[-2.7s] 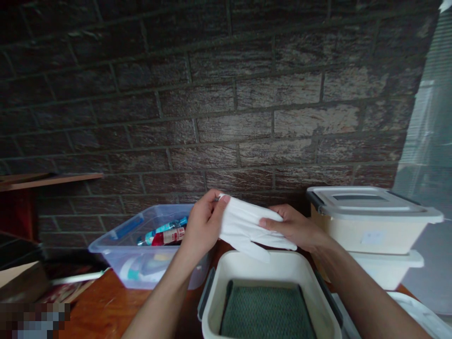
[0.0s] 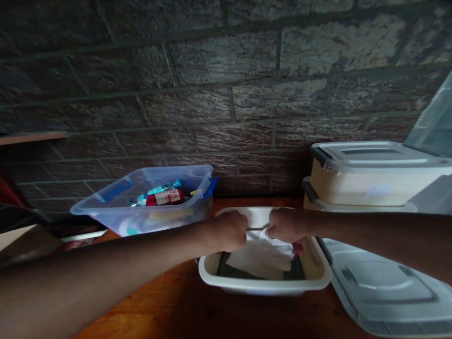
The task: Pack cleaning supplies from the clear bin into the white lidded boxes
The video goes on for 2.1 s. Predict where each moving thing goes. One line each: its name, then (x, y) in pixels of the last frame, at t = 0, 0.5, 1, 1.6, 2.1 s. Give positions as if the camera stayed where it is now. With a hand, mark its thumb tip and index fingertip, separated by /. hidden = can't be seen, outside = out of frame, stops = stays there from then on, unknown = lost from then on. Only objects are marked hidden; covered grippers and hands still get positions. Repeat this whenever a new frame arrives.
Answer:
white fabric gloves: (258, 254) (255, 253) (252, 250) (264, 240) (259, 255)
left hand: (244, 239)/(242, 239) (245, 240)/(246, 246) (243, 234)/(238, 242) (244, 232)/(254, 224) (241, 238)/(245, 238)
right hand: (267, 238)/(281, 244) (271, 240)/(273, 241) (264, 243)/(265, 240) (269, 221)/(268, 226) (268, 246)/(268, 242)

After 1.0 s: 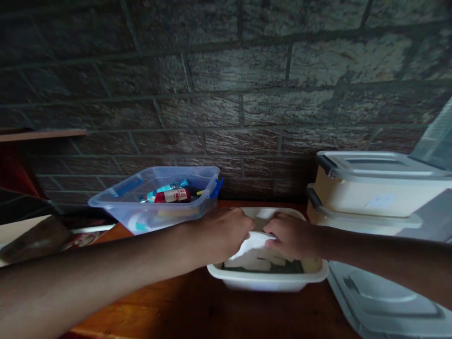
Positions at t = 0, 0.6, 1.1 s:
white fabric gloves: (256, 250) (268, 242) (262, 257)
left hand: (248, 234)/(243, 242) (249, 232)/(259, 226) (245, 239)/(248, 239)
right hand: (267, 245)/(268, 242) (273, 224)/(272, 229) (271, 248)/(271, 245)

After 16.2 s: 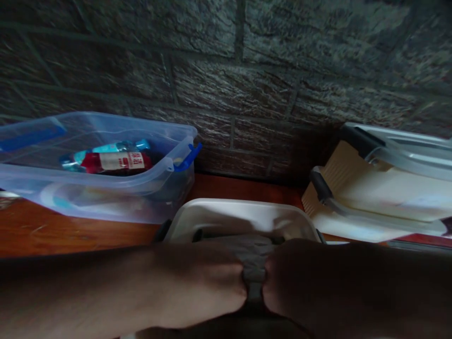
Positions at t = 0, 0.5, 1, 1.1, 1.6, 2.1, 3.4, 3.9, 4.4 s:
white fabric gloves: (253, 259) (247, 263) (237, 280) (251, 305) stops
right hand: (283, 305)/(295, 321) (278, 278)/(279, 285) (282, 265)/(282, 264) (280, 256)/(281, 257) (289, 232)/(280, 194) (291, 226)/(279, 195) (285, 222)/(274, 192) (236, 151)/(232, 124) (234, 152)/(231, 132)

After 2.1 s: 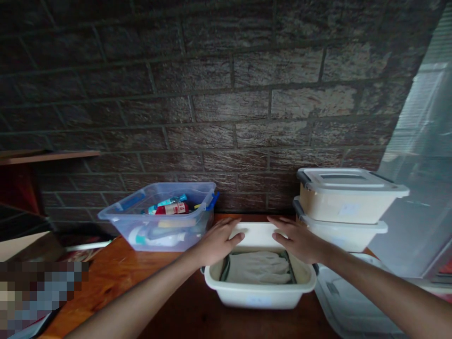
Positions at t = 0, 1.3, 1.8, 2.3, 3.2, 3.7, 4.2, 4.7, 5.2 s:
blue-capped dish soap bottle: (167, 202) (167, 202) (167, 202) (167, 202) (167, 202) (167, 204) (155, 202) (191, 160) (246, 200)
left hand: (244, 235)/(243, 220) (230, 230)/(238, 217) (183, 204)/(189, 202) (174, 196)/(175, 194) unknown
right hand: (274, 234)/(269, 218) (270, 231)/(265, 216) (236, 196)/(234, 184) (236, 196)/(234, 186) (192, 201)/(196, 200) (190, 203)/(198, 210) (190, 205)/(195, 208) (233, 173)/(228, 165) (248, 203)/(245, 192)

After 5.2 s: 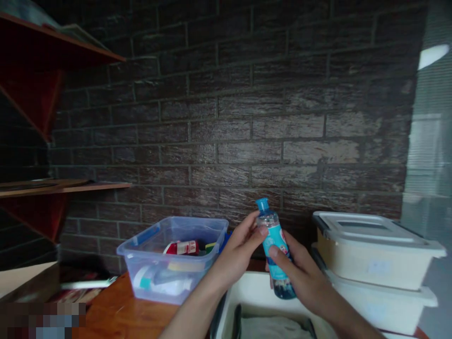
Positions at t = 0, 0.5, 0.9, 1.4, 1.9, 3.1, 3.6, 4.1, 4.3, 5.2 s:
blue-capped dish soap bottle: (275, 250) (282, 258) (279, 261) (275, 258) (269, 257) (268, 255) (268, 255) (270, 254) (272, 251) (274, 250)
left hand: (270, 227)/(272, 212) (270, 236)/(272, 220) (266, 238)/(273, 224) (261, 230)/(270, 221) (261, 229)/(270, 220) (259, 227)/(267, 222) (261, 226)/(268, 223) (264, 231)/(268, 224) (267, 232)/(273, 230) (270, 234)/(275, 232)
right hand: (272, 250)/(266, 236) (278, 272)/(273, 255) (271, 282)/(263, 258) (273, 283)/(264, 256) (269, 299)/(258, 273) (270, 306)/(263, 278) (269, 308)/(262, 284) (272, 306)/(263, 277) (274, 302)/(265, 276) (273, 299)/(263, 272)

